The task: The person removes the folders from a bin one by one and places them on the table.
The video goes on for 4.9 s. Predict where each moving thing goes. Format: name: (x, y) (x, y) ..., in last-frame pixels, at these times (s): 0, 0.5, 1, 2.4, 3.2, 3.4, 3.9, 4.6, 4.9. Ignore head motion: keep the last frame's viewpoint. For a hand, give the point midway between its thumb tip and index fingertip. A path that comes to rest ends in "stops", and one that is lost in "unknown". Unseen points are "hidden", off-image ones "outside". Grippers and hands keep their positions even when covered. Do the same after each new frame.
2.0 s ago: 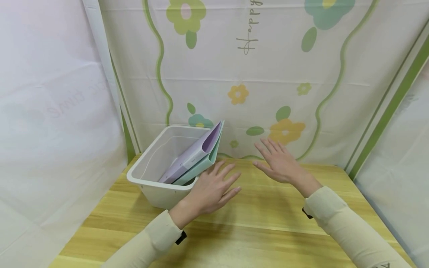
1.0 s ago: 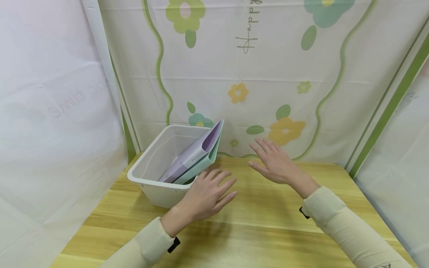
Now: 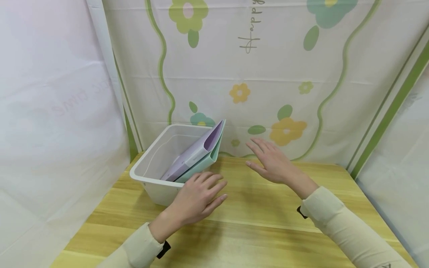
left hand: (227, 191) (220, 191) (208, 186) (176, 184) stops
right hand: (247, 154) (245, 153) (244, 152) (232, 147) (223, 145) (222, 144) (217, 143) (210, 149) (209, 150)

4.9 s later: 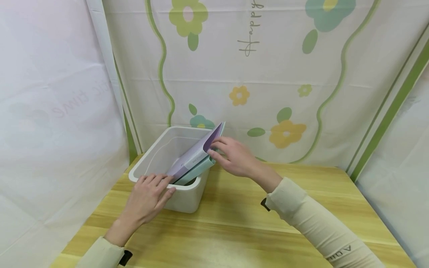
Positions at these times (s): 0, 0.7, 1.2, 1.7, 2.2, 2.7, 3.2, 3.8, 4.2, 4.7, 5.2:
purple folder: (194, 154) (193, 154) (192, 153) (190, 152) (189, 151) (186, 149) (183, 148) (182, 146) (182, 145) stops
right hand: (209, 151) (208, 151) (210, 145) (208, 144) (204, 144) (195, 144) (192, 144) (189, 142) (185, 143) (182, 140) (182, 139)

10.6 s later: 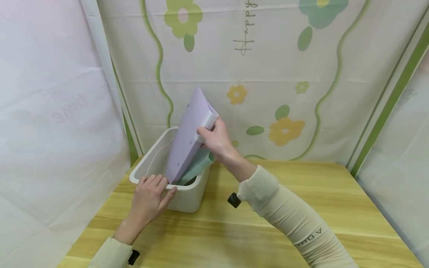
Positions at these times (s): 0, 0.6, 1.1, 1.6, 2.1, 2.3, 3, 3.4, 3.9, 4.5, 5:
purple folder: (189, 135) (191, 134) (194, 134) (196, 133) (200, 132) (202, 132) (207, 132) (207, 132) (209, 132) (210, 130) (213, 129)
right hand: (199, 124) (206, 120) (214, 117) (218, 114) (222, 111) (224, 110) (231, 106) (233, 106) (236, 104) (239, 103) (246, 102)

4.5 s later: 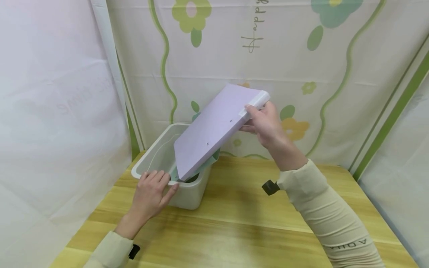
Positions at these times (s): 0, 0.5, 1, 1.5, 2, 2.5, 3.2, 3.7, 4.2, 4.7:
purple folder: (215, 128) (218, 127) (223, 128) (227, 127) (231, 126) (233, 126) (239, 129) (243, 131) (245, 134) (247, 137)
right hand: (247, 101) (254, 100) (261, 99) (268, 99) (275, 99) (279, 100) (286, 103) (291, 106) (291, 110) (294, 112)

